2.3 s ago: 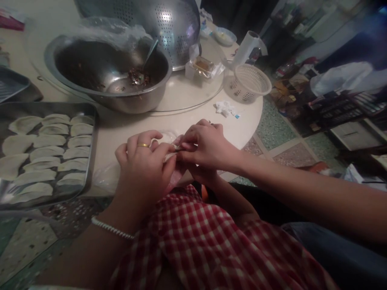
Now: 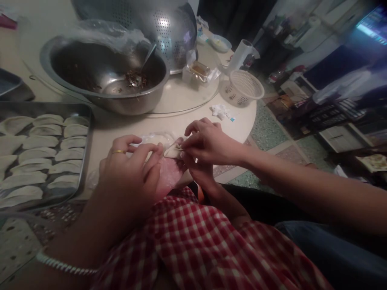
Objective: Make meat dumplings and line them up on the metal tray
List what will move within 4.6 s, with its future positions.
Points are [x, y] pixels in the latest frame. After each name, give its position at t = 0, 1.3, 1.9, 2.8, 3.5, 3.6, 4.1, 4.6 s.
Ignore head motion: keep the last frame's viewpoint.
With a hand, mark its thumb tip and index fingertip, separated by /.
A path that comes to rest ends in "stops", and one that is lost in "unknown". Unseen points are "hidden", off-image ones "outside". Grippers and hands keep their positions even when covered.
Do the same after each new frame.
filled dumpling wrapper: [174, 151] [173, 158] [170, 159] [169, 160] [167, 157] [167, 157] [168, 160] [166, 160]
left hand: [156, 161]/[158, 149] [162, 164]/[159, 148] [161, 171]/[160, 149] [167, 171]/[155, 137] [165, 173]/[164, 148] [164, 173]/[162, 145] [163, 172]/[156, 142] [162, 162]/[166, 163]
right hand: [188, 152]/[181, 153] [191, 160]/[190, 140] [187, 151]/[191, 148] [192, 166]/[188, 151] [195, 163]/[188, 150] [193, 162]/[189, 150] [182, 162]/[182, 150] [177, 160]/[170, 152]

